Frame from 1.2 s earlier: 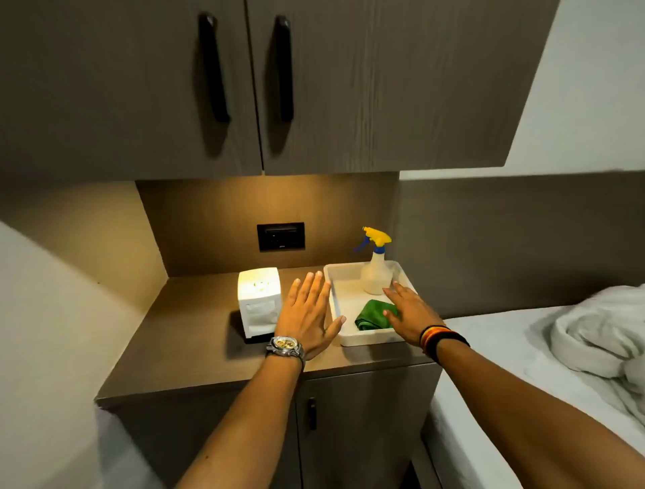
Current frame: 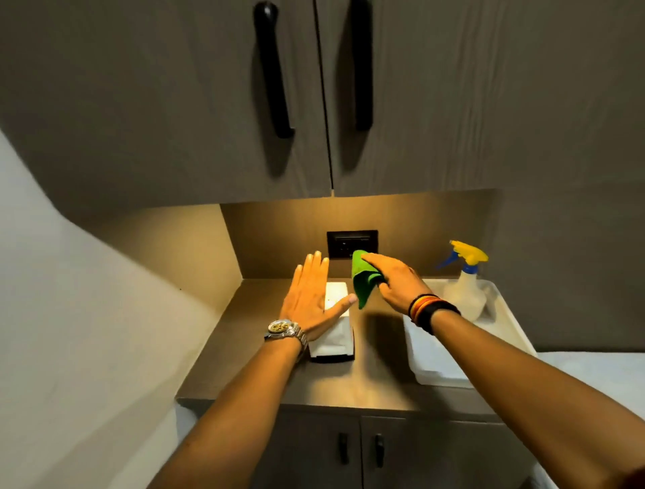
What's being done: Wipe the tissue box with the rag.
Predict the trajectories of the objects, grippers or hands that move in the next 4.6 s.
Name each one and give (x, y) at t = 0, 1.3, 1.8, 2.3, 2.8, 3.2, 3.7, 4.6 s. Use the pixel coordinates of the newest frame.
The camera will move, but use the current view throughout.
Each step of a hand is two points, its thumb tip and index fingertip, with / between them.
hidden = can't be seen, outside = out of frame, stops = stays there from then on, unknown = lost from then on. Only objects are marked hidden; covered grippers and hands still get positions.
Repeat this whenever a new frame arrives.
green rag: (364, 276) (331, 295) (326, 295) (321, 292) (331, 290) (344, 314) (362, 327) (349, 327)
left hand: (353, 295)/(325, 256) (359, 332)/(311, 298) (352, 325)/(312, 299) (356, 329)/(312, 297) (357, 330)/(311, 297) (349, 338)/(313, 292) (348, 297)/(346, 282) (337, 300)/(343, 285)
right hand: (386, 284)/(364, 256) (333, 310)/(329, 283) (330, 311)/(315, 292) (333, 298)/(316, 286) (343, 296)/(328, 284) (357, 322)/(338, 307) (359, 330)/(367, 315) (332, 339)/(367, 314)

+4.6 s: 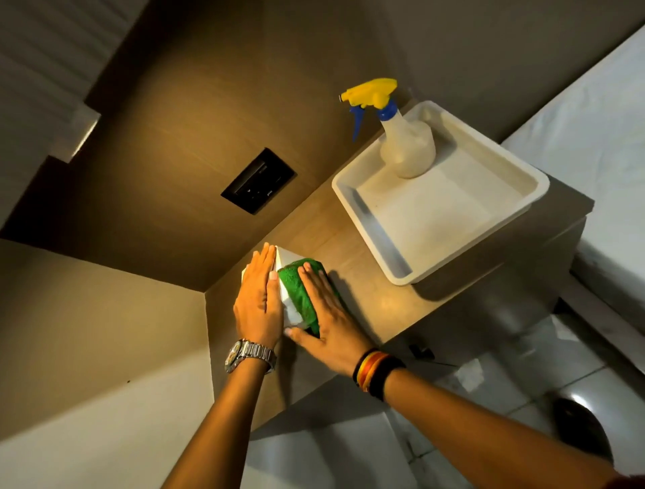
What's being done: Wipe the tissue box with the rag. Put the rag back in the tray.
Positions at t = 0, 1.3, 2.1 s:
green rag: (302, 290) (319, 307) (425, 208)
left hand: (269, 274)/(266, 250) (271, 272)/(266, 247) (387, 249)/(360, 223)
right hand: (291, 322)/(306, 267) (338, 330)/(313, 289) (404, 246)/(417, 200)

